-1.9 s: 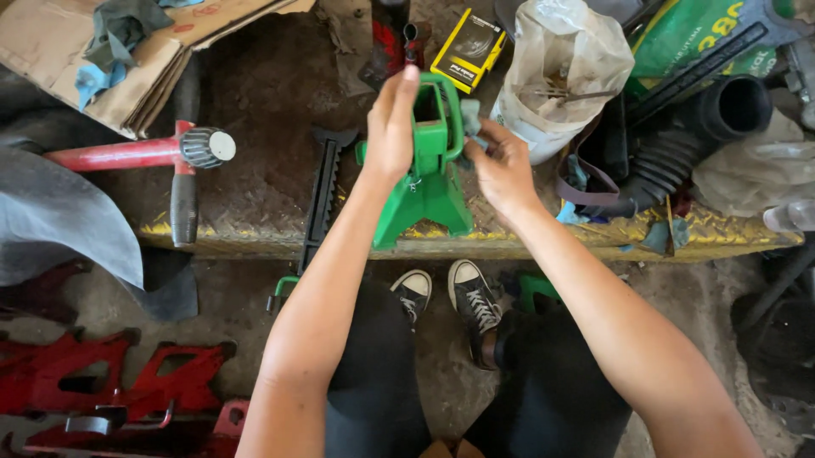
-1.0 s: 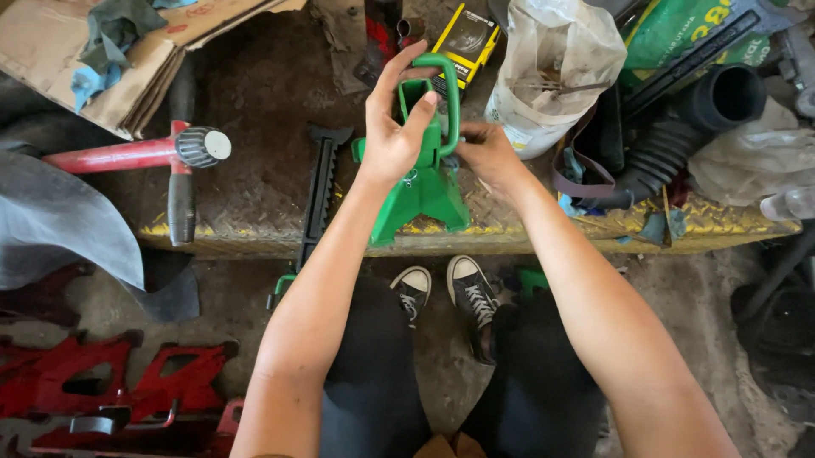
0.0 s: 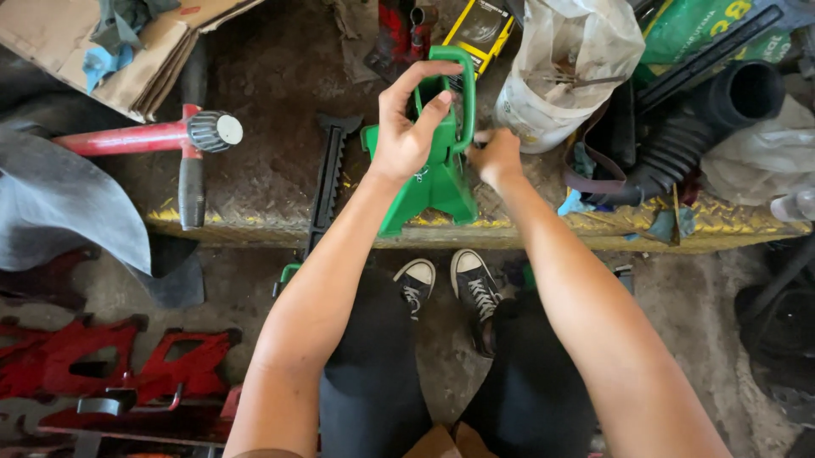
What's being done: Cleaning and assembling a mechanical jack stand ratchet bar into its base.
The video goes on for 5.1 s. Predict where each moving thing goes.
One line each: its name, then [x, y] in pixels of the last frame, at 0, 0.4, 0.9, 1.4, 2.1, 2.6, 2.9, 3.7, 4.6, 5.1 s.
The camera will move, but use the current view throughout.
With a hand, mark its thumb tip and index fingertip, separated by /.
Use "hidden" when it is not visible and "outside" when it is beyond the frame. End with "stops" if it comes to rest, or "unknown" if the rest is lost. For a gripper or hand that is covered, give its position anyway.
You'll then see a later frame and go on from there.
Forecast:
green jack stand base: [430, 159] [429, 159] [429, 157] [431, 156] [428, 159] [429, 141] [421, 167] [418, 166] [427, 154] [424, 159]
small grey-blue rag: [474, 148] [465, 157] [460, 169] [473, 142] [468, 147] [421, 181] [439, 147] [442, 159] [433, 180] [454, 182]
left hand: [448, 96]/[458, 73] [440, 88]/[452, 68] [443, 88]/[451, 70] [443, 85]/[451, 67] [439, 85]/[447, 70] [440, 86]/[448, 68] [429, 77]/[450, 72] [431, 78]/[448, 71] stops
right hand: [470, 145]/[471, 135] [468, 163]/[468, 150] [456, 173]/[460, 163] [458, 149]/[455, 137] [458, 149]/[453, 140] [416, 197]/[420, 182] [426, 151]/[436, 135] [444, 160]/[454, 145] [435, 174]/[457, 172] [458, 170]/[474, 159]

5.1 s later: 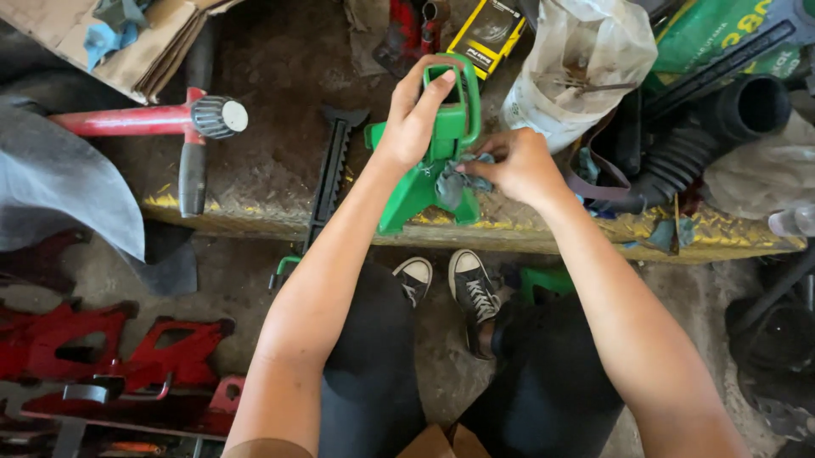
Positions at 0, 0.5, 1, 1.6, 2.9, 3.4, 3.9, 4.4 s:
small grey-blue rag: [460, 179] [450, 180] [448, 190] [447, 197] [431, 313] [438, 308] [436, 311] [436, 191]
left hand: [449, 75]/[458, 73] [445, 75]/[456, 70] [446, 75]/[456, 72] [450, 77]/[461, 74] [448, 88]/[456, 79] [443, 91]/[452, 80] [447, 89]/[453, 76] [449, 84]/[452, 73]
right hand: [464, 168]/[480, 158] [451, 174]/[467, 158] [451, 187]/[468, 165] [450, 192]/[465, 172] [436, 296]/[437, 293] [442, 321]/[436, 308] [439, 298]/[436, 294] [468, 206]/[468, 185]

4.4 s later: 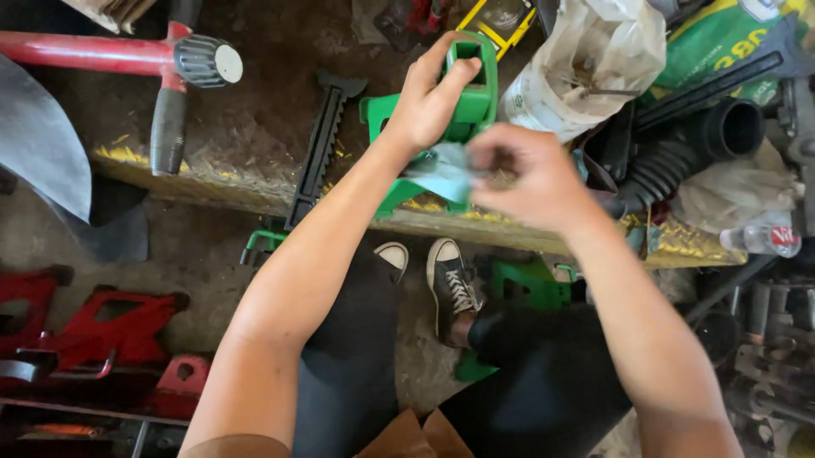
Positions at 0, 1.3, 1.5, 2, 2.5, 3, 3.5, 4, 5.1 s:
green jack stand base: [448, 130] [445, 142] [445, 144] [447, 144] [440, 145] [440, 143] [439, 148] [434, 150] [442, 139]
small grey-blue rag: [446, 172] [528, 128] [533, 185] [528, 208] [556, 161] outside [720, 94] hidden hidden
larger light blue rag: [567, 204] [567, 204] [567, 204] [559, 223] [581, 160] [659, 171] [610, 144] [499, 129] [401, 191]
left hand: [473, 60]/[475, 49] [476, 65]/[482, 52] [470, 64]/[481, 43] [470, 66]/[478, 47] [467, 62]/[476, 43] [473, 65]/[479, 56] [474, 63]/[476, 61] [477, 54]/[473, 53] [473, 53]/[467, 70]
right hand: [478, 191]/[480, 169] [569, 131]/[577, 98] [571, 179]/[571, 159] [561, 207]/[562, 198] [585, 160]/[590, 139] [741, 113]/[713, 83] [713, 112]/[678, 117] [529, 120]/[539, 80] [394, 216]/[386, 210]

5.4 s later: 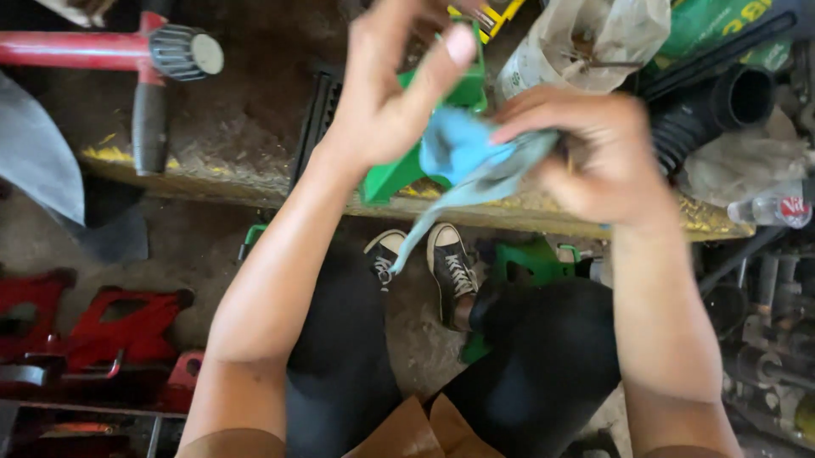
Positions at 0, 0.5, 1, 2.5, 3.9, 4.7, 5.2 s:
green jack stand base: [414, 140] [414, 140] [414, 140] [433, 138] [439, 141] [432, 128] [428, 121]
larger light blue rag: [474, 159] [537, 96] [516, 96] [475, 135] [428, 179] [405, 169] [409, 170]
left hand: [458, 27]/[450, 3] [523, 81]/[539, 67] [501, 74]/[527, 48] [496, 80]/[474, 3] [496, 83]/[474, 67] unknown
right hand: [542, 161]/[501, 136] [585, 85]/[592, 64] [556, 82]/[573, 65] [460, 144]/[470, 128] [427, 202]/[427, 181] [416, 186]/[404, 169] [414, 196]/[413, 171]

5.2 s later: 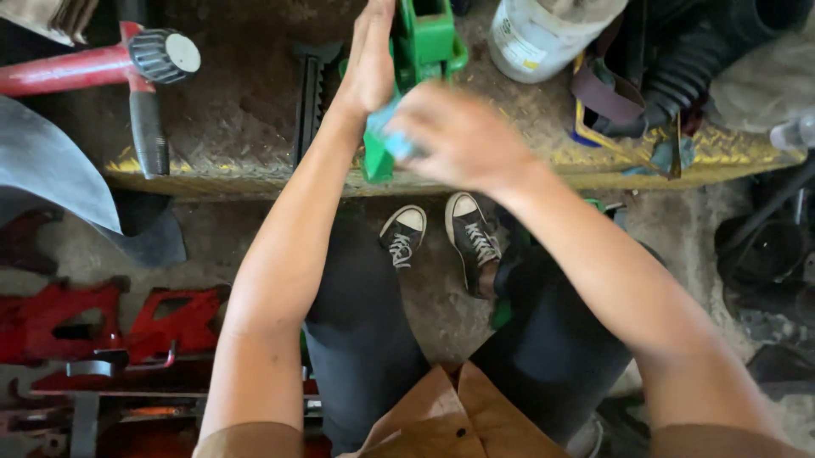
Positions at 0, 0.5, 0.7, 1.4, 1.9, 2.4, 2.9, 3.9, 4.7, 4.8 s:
green jack stand base: [414, 76] [408, 97] [414, 98] [431, 87] [450, 84] [429, 85] [420, 92] [411, 91] [411, 83] [414, 83]
larger light blue rag: [392, 130] [431, 55] [451, 46] [458, 9] [457, 3] outside [461, 64] hidden [453, 69] [453, 67]
left hand: [386, 1]/outside [387, 4]/outside outside outside outside outside outside outside [324, 78]/[274, 51] [332, 88]/[285, 65]
right hand: [405, 157]/[398, 130] [428, 99]/[428, 72] [447, 76]/[457, 52] [472, 10]/outside unknown

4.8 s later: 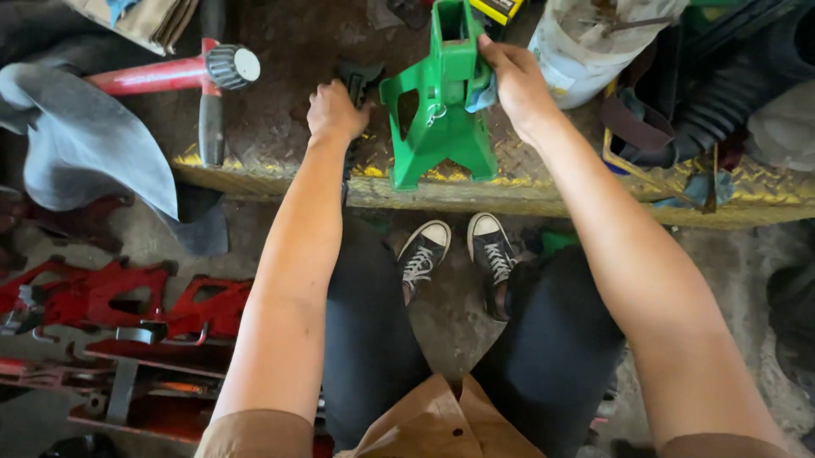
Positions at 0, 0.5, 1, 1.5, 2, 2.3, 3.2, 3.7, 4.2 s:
larger light blue rag: [481, 93] [482, 83] [467, 74] [474, 74] [473, 89] [476, 94] [490, 15] [516, 76] [493, 84]
black toothed ratchet bar: [352, 134] [344, 114] [355, 74] outside outside outside [242, 1] [253, 1] outside
left hand: [374, 109]/[336, 88] [359, 80]/[336, 67] outside outside [261, 4]/outside [252, 21]/outside [168, 46]/outside [185, 43]/outside [247, 50]/outside
right hand: [485, 38]/[466, 65] [486, 32]/[482, 52] [469, 26]/[465, 52] [476, 28]/[469, 50] [482, 37]/[466, 47] [486, 43]/[473, 68] [483, 44]/[474, 28] [546, 38]/[525, 50] [478, 32]/[475, 36]

